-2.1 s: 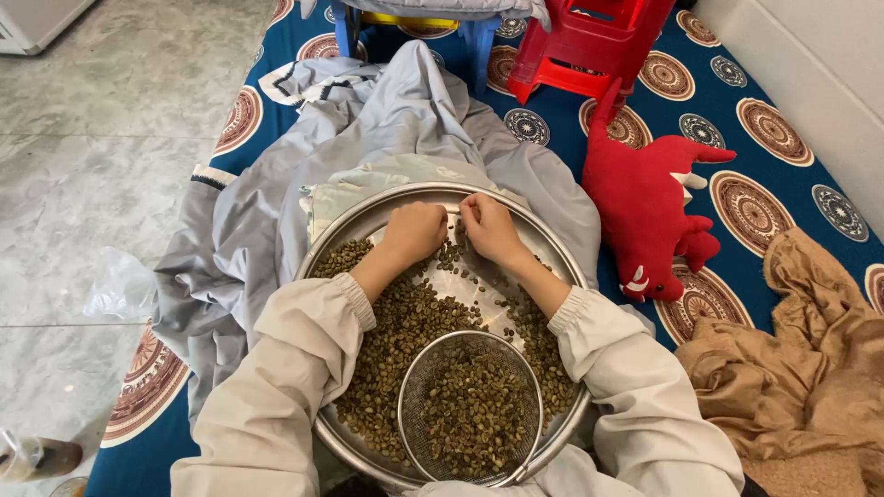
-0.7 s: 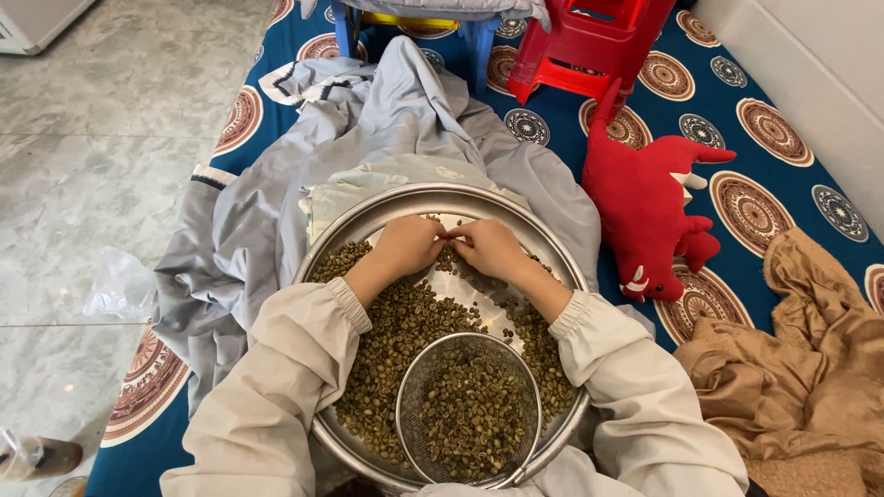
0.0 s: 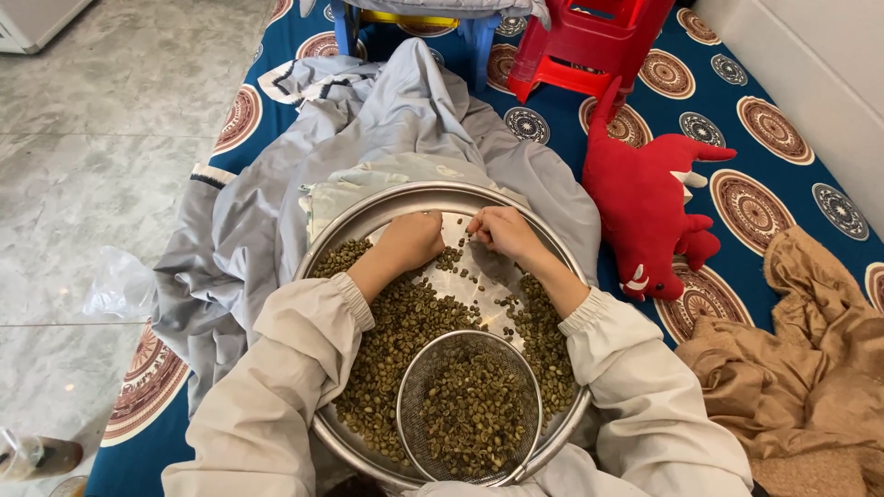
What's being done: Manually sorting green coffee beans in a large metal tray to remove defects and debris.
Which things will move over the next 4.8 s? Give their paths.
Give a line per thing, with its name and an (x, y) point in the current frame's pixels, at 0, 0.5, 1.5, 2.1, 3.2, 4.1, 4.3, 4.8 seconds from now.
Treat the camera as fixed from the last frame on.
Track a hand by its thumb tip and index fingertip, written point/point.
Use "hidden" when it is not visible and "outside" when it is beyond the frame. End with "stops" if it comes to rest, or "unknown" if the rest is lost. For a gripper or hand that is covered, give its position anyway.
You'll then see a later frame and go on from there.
left hand: (436, 236)/(430, 230) (413, 189)/(402, 198) (420, 232)/(424, 231) (428, 234)/(427, 222) (400, 203)/(401, 210) (400, 197)/(407, 193) (422, 222)/(419, 213) (435, 266)/(436, 264)
right hand: (482, 225)/(472, 231) (466, 238)/(461, 233) (436, 231)/(431, 226) (443, 230)/(442, 223) (441, 212)/(440, 215) (440, 228)/(438, 226) (441, 230)/(442, 225) (480, 196)/(474, 197)

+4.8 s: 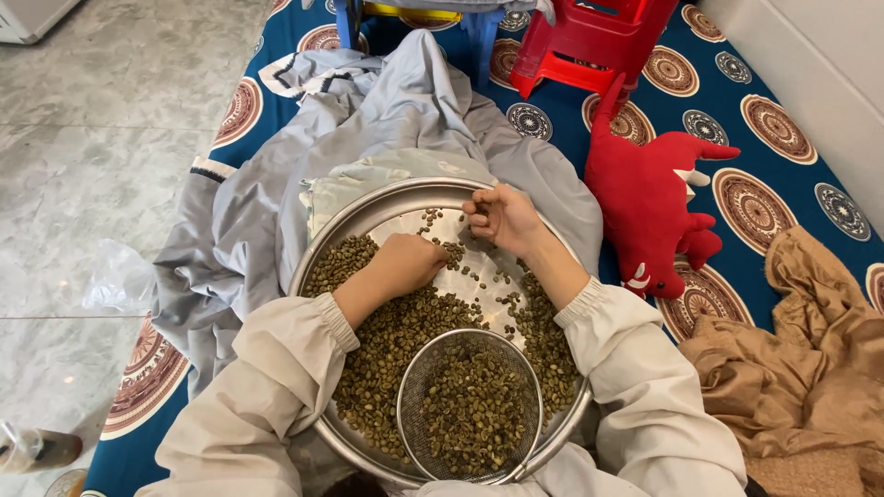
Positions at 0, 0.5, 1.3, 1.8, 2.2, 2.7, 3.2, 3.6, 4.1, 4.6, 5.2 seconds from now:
small pile of green coffee beans: (539, 304) (539, 304) (539, 304) (539, 304) (539, 304) (539, 304) (539, 304) (539, 304) (529, 309) (521, 290) (430, 233)
left hand: (437, 264)/(437, 261) (405, 201)/(407, 210) (407, 205)/(418, 205) (403, 205)/(416, 205) (412, 203)/(426, 202) (441, 399)/(483, 394) (310, 221)/(316, 196) (314, 217)/(318, 194) (323, 225)/(322, 200) (325, 223)/(324, 203) (330, 227)/(331, 206)
right hand: (483, 194)/(476, 195) (435, 267)/(421, 260) (437, 267)/(425, 262) (428, 256)/(423, 254) (470, 292)/(457, 298) (546, 289)/(504, 302) (424, 252)/(455, 215) (352, 259)/(352, 223) (513, 303)/(519, 256) (495, 317)/(526, 267) (422, 251)/(420, 208)

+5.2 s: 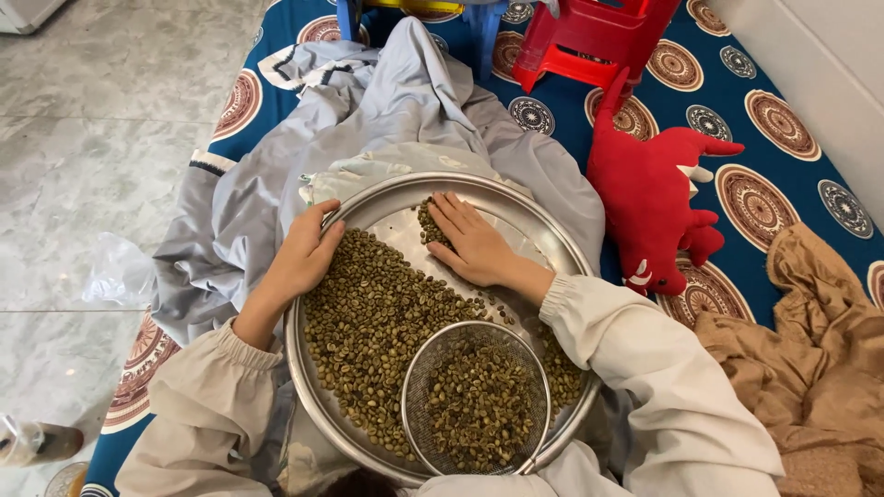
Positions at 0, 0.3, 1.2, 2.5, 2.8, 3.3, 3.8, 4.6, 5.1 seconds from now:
small pile of green coffee beans: (439, 228) (441, 227) (464, 235) stops
left hand: (338, 222)/(338, 201) (373, 213)/(369, 191) (435, 215)/(436, 211) (427, 224)/(427, 223) (421, 228)/(422, 222) (419, 218)/(419, 214) (402, 230)/(403, 230) (415, 223)/(414, 216) (411, 213)/(427, 220)
right hand: (429, 247)/(427, 205) (420, 244)/(418, 201) (470, 215)/(464, 211) (460, 223)/(451, 221) (443, 228)/(440, 230) (455, 215)/(452, 211) (435, 228)/(426, 224) (438, 214)/(439, 214) (447, 226)/(442, 223)

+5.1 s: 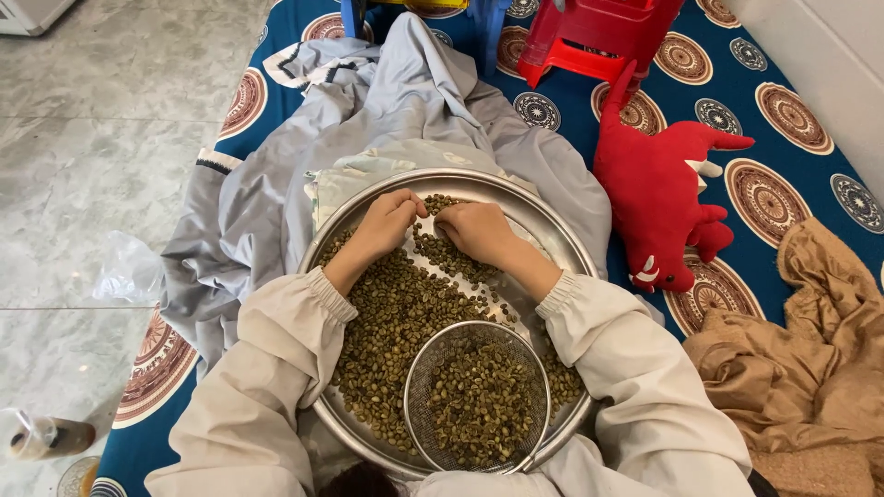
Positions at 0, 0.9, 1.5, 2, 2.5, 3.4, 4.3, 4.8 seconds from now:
left hand: (408, 212)/(424, 219) (425, 238)/(424, 235) (433, 257)/(437, 257) (431, 257)/(435, 253) (420, 224)/(421, 229) (436, 247)/(440, 244) (440, 245)/(441, 245) (444, 239)/(437, 233)
right hand: (444, 224)/(440, 221) (461, 231)/(462, 228) (469, 237)/(455, 242) (460, 239)/(462, 237) (469, 246)/(460, 237) (458, 246)/(458, 243) (458, 244)/(454, 238) (466, 230)/(459, 223)

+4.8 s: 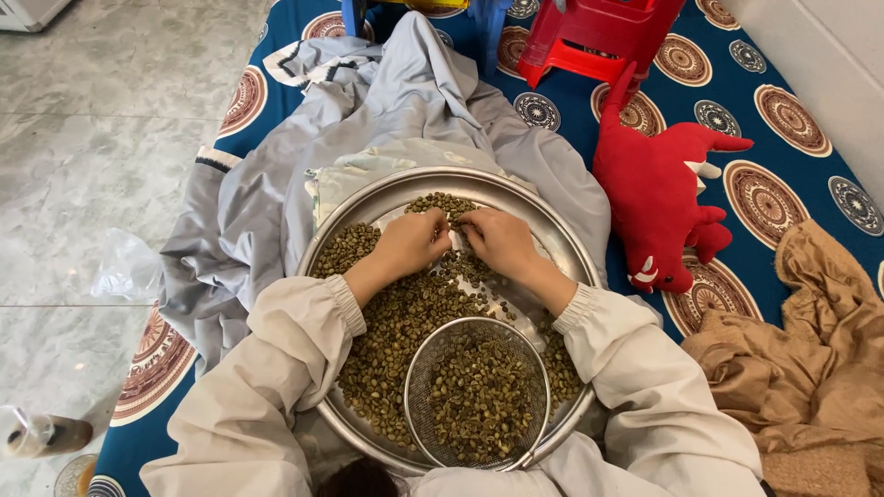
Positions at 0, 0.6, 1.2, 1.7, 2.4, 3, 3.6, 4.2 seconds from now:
left hand: (447, 237)/(440, 231) (428, 226)/(434, 239) (429, 226)/(436, 240) (430, 229)/(435, 241) (425, 216)/(430, 229) (423, 217)/(426, 226) (433, 244)/(438, 242) (439, 228)/(433, 223)
right hand: (469, 228)/(462, 221) (465, 253)/(466, 251) (499, 199)/(490, 202) (462, 256)/(457, 249) (481, 210)/(476, 213) (448, 229)/(443, 222) (472, 218)/(458, 217) (461, 225)/(460, 219)

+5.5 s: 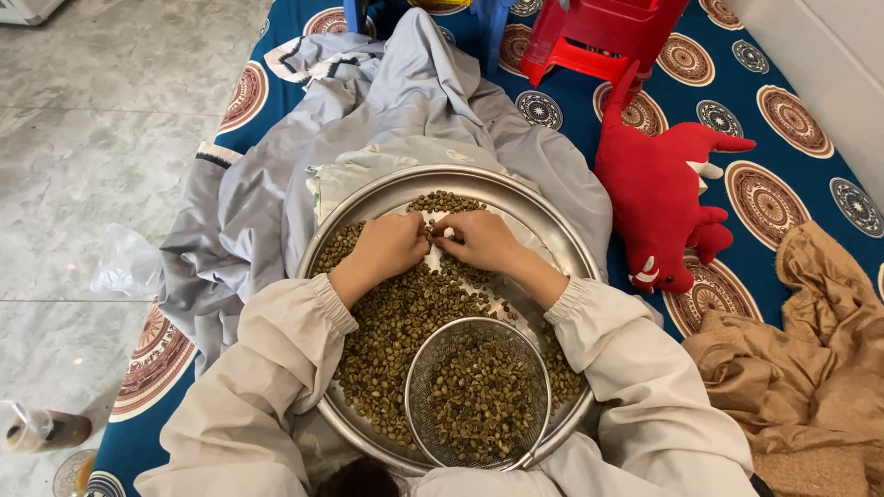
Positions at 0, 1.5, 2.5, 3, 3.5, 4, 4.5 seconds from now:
left hand: (421, 240)/(412, 238) (420, 235)/(417, 232) (419, 238)/(424, 241) (427, 243)/(428, 242) (423, 231)/(419, 230) (406, 194)/(396, 203) (414, 218)/(420, 225)
right hand: (442, 241)/(437, 232) (448, 237)/(438, 226) (468, 215)/(452, 218) (445, 233)/(439, 230) (448, 234)/(441, 230) (471, 197)/(466, 201) (446, 236)/(445, 234)

